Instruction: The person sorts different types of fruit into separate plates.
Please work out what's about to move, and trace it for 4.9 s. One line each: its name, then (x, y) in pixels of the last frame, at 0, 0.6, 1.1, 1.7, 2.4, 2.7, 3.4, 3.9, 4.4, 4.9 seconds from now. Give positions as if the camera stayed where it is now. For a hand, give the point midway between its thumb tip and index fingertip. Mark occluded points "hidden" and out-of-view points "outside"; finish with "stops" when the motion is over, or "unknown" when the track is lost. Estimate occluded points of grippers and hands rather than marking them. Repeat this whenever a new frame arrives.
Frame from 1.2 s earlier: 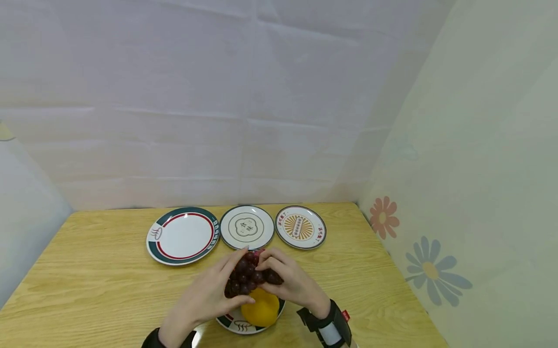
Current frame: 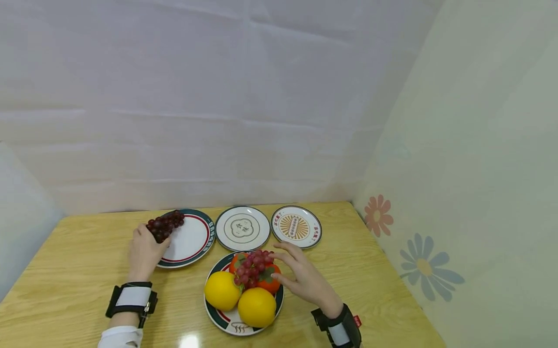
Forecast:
small red grape bunch: (253, 266) (253, 266) (252, 268) (250, 258) (233, 256) (204, 226) (192, 239) stops
orange persimmon: (269, 278) (269, 278) (269, 278) (269, 278) (269, 278) (269, 278) (269, 278) (268, 279) (271, 271) (257, 230)
left hand: (161, 234) (180, 237) (201, 251) (214, 252) (238, 256) (208, 229) (193, 243) (201, 248) (202, 258) (203, 258)
right hand: (276, 268) (273, 263) (261, 263) (259, 255) (242, 258) (253, 254) (267, 260) (270, 280) (273, 273) (262, 232)

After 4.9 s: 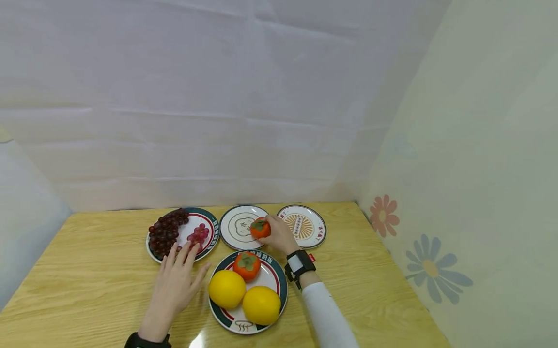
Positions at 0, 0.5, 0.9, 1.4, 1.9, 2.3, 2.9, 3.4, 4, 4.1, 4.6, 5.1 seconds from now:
orange persimmon: (247, 266) (247, 266) (246, 268) (248, 248) (250, 235) stops
yellow lemon: (262, 305) (262, 305) (262, 305) (262, 305) (262, 305) (262, 305) (259, 306) (299, 236) (304, 232) stops
yellow lemon: (227, 289) (227, 289) (227, 289) (227, 289) (227, 289) (227, 289) (227, 289) (227, 289) (227, 289) (227, 289) (227, 286) (235, 279)
right hand: (265, 231) (264, 229) (252, 274) (249, 253) (249, 237) (256, 242) (256, 308) (301, 237) (306, 230) (299, 231) (227, 294) (238, 284)

